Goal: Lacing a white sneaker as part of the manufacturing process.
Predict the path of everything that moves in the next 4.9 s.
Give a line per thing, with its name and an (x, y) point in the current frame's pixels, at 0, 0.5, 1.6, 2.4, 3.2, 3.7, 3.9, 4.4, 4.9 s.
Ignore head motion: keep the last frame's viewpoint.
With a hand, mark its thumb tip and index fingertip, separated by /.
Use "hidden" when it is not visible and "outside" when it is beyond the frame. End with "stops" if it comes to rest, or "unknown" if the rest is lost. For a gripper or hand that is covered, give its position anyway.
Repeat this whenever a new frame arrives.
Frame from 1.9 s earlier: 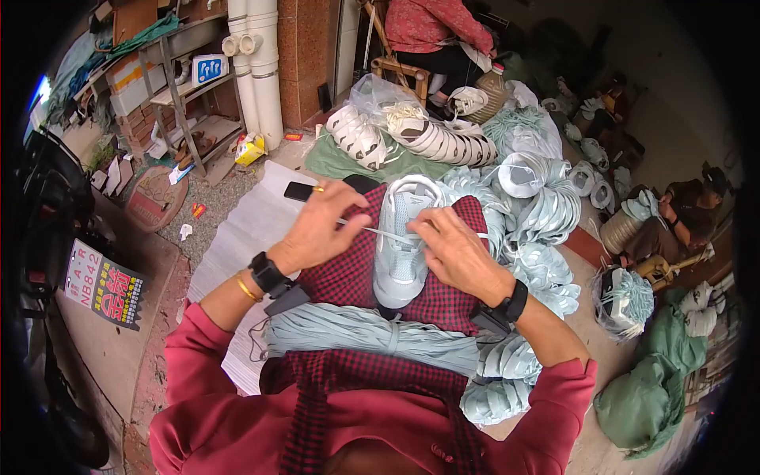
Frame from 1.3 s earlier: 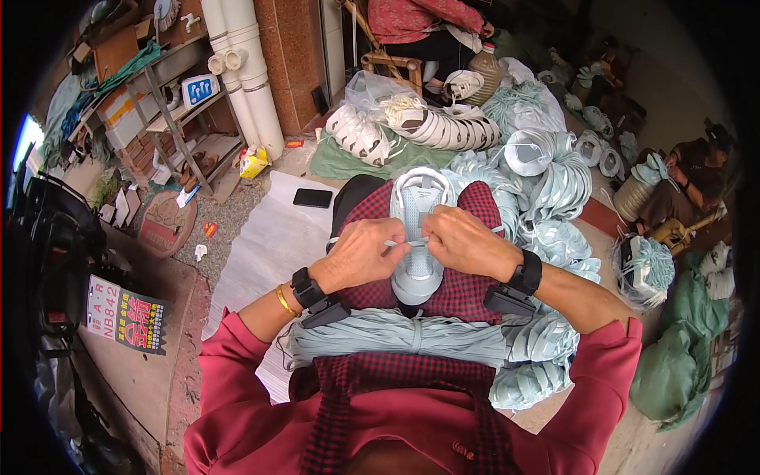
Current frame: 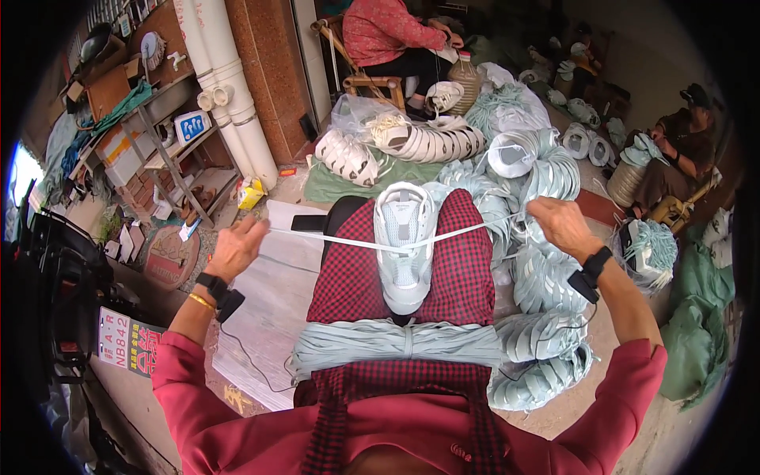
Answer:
left hand: (262, 234)/(265, 226) (119, 245)/(117, 234) (385, 218)/(391, 212) (387, 219)/(390, 214) (379, 218)/(382, 213) (377, 235)/(380, 230) (376, 247)/(380, 243) (376, 252)/(379, 247) (373, 254)/(376, 246)
right hand: (539, 218)/(537, 212) (655, 187)/(656, 182) (446, 215)/(447, 212) (448, 222)/(446, 212) (432, 242)/(436, 234) (434, 252)/(437, 247) (435, 252)/(438, 246) (427, 257)/(431, 249) (427, 255)/(427, 246)

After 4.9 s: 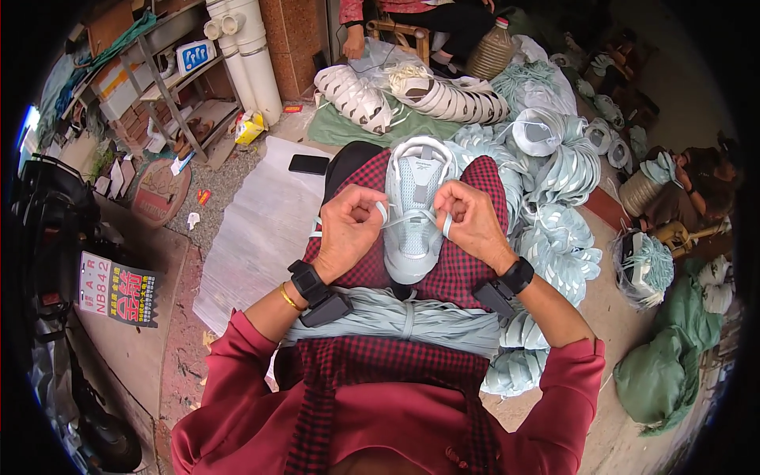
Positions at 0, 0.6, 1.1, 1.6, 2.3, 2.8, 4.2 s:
left hand: (378, 209)/(383, 201) (389, 210)/(395, 199) (383, 210)/(392, 195) (383, 205)/(391, 204) (399, 208)/(396, 195) (426, 177)/(428, 177) unknown
right hand: (438, 220)/(440, 210) (443, 217)/(438, 204) (449, 218)/(443, 202) (454, 219)/(446, 212) (435, 167)/(432, 179) (445, 168)/(436, 180) (434, 169)/(423, 164)

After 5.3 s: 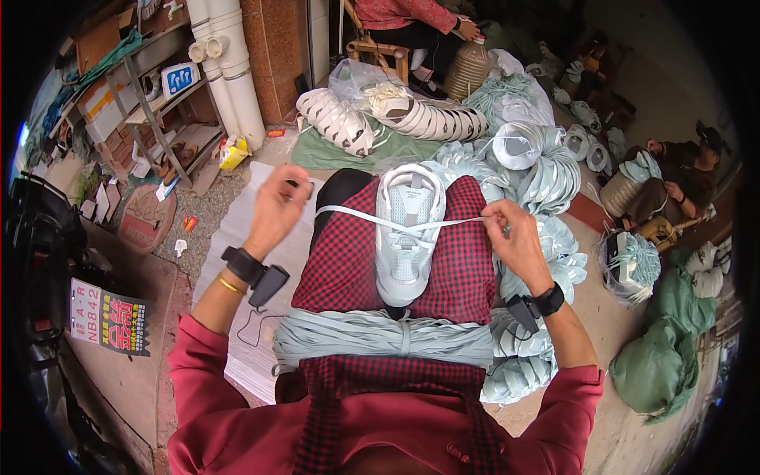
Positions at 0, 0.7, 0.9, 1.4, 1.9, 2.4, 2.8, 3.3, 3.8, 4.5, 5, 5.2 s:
left hand: (309, 187)/(305, 176) (385, 246)/(386, 238) (381, 242)/(385, 232) (383, 245)/(384, 243) (382, 245)/(385, 231) (378, 227)/(384, 213) (381, 225)/(379, 216) (317, 212)/(310, 210) (388, 237)/(384, 219) (398, 256)/(394, 221) stops
right hand: (487, 227)/(488, 218) (420, 226)/(436, 231) (420, 227)/(436, 233) (423, 224)/(425, 226) (439, 216)/(446, 233) (451, 235)/(445, 224) (436, 232)/(458, 237) (433, 243)/(444, 232) (438, 232)/(435, 222) (425, 244)/(429, 242) stops

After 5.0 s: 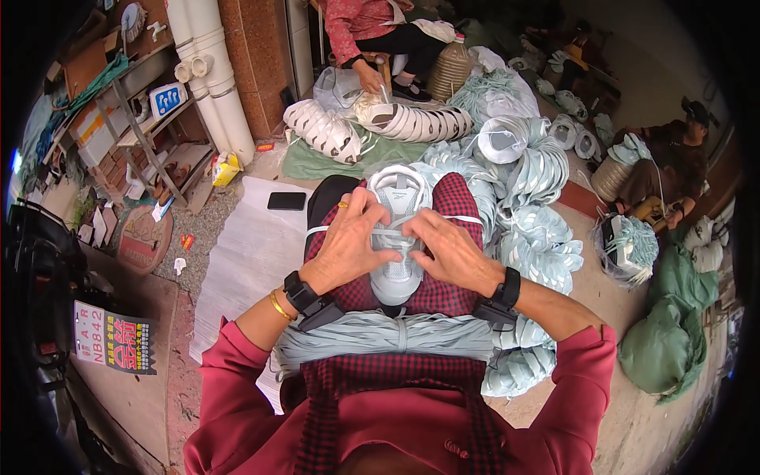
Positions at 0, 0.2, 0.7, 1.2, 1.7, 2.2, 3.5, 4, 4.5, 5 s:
pale blue flat shoelace: (395, 235) (395, 233) (390, 233) (388, 235) (402, 230) (399, 224) (399, 226) (421, 231) (396, 228) (393, 228)
left hand: (390, 258)/(383, 223) (392, 258)/(384, 223) (371, 233)/(357, 236) (354, 224)/(342, 232) (390, 226)/(362, 230) (397, 201)/(384, 188) (207, 171)/(216, 158) (57, 167)/(57, 149) (352, 201)/(358, 192) (367, 217)/(369, 210)
right hand: (418, 252)/(412, 234) (415, 248)/(415, 238) (403, 235)/(411, 218) (411, 233)/(410, 220) (430, 220)/(434, 219) (419, 211)/(423, 188) (592, 189)/(591, 183) (671, 190)/(671, 175) (429, 216)/(432, 215) (420, 223)/(428, 225)

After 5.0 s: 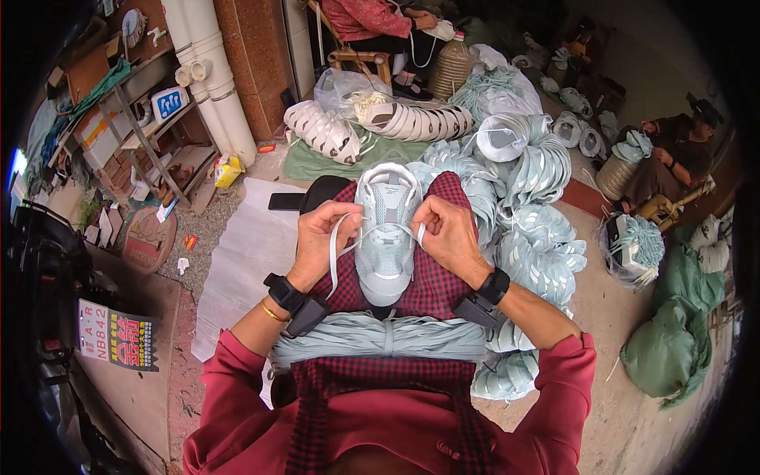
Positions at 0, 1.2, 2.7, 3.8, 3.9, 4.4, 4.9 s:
left hand: (360, 217)/(362, 210) (358, 218)/(370, 213) (377, 204)/(378, 212) (395, 218)/(394, 222) (392, 219)/(393, 216) (390, 222)/(393, 218) (371, 211)/(371, 209)
right hand: (414, 223)/(422, 225) (429, 226)/(425, 220) (421, 203)/(418, 203) (411, 224)/(414, 224) (409, 225)/(410, 221) (412, 223)/(416, 213) (419, 214)/(415, 198)

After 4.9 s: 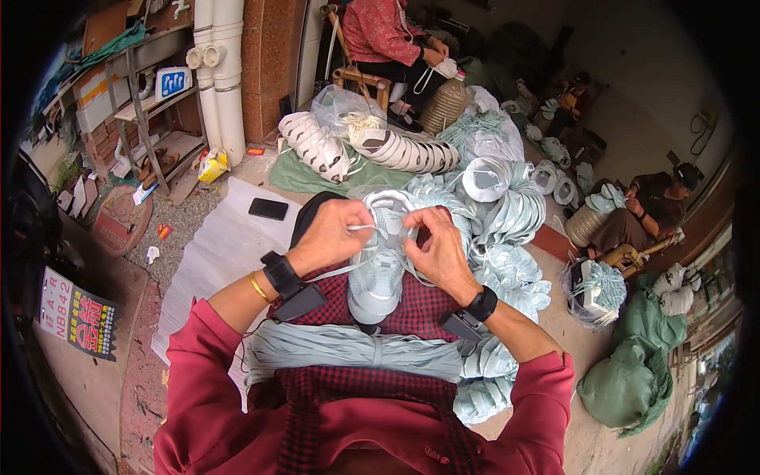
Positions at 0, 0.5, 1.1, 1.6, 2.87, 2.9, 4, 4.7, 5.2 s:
white sneaker: (380, 258) (383, 256) (381, 255) (378, 255) (392, 267) (394, 266) (381, 257) stops
pale blue flat shoelace: (384, 249) (381, 245) (375, 243) (366, 244) (384, 259) (385, 259) (384, 249) (380, 248) (390, 247)
left hand: (370, 230)/(369, 228) (339, 207)/(337, 208) (328, 209)/(323, 212) (335, 205)/(328, 214) (400, 188)/(402, 222) (406, 190)/(407, 222) (366, 251)/(365, 256) (368, 255)/(368, 252) (374, 244)/(375, 242)
right hand: (413, 240)/(412, 224) (416, 224)/(407, 212) (404, 239)/(393, 223) (396, 248)/(388, 231) (385, 242)/(384, 227) (384, 243)/(382, 230) (407, 231)/(402, 226) (391, 245)/(389, 232) (399, 254)/(403, 244)

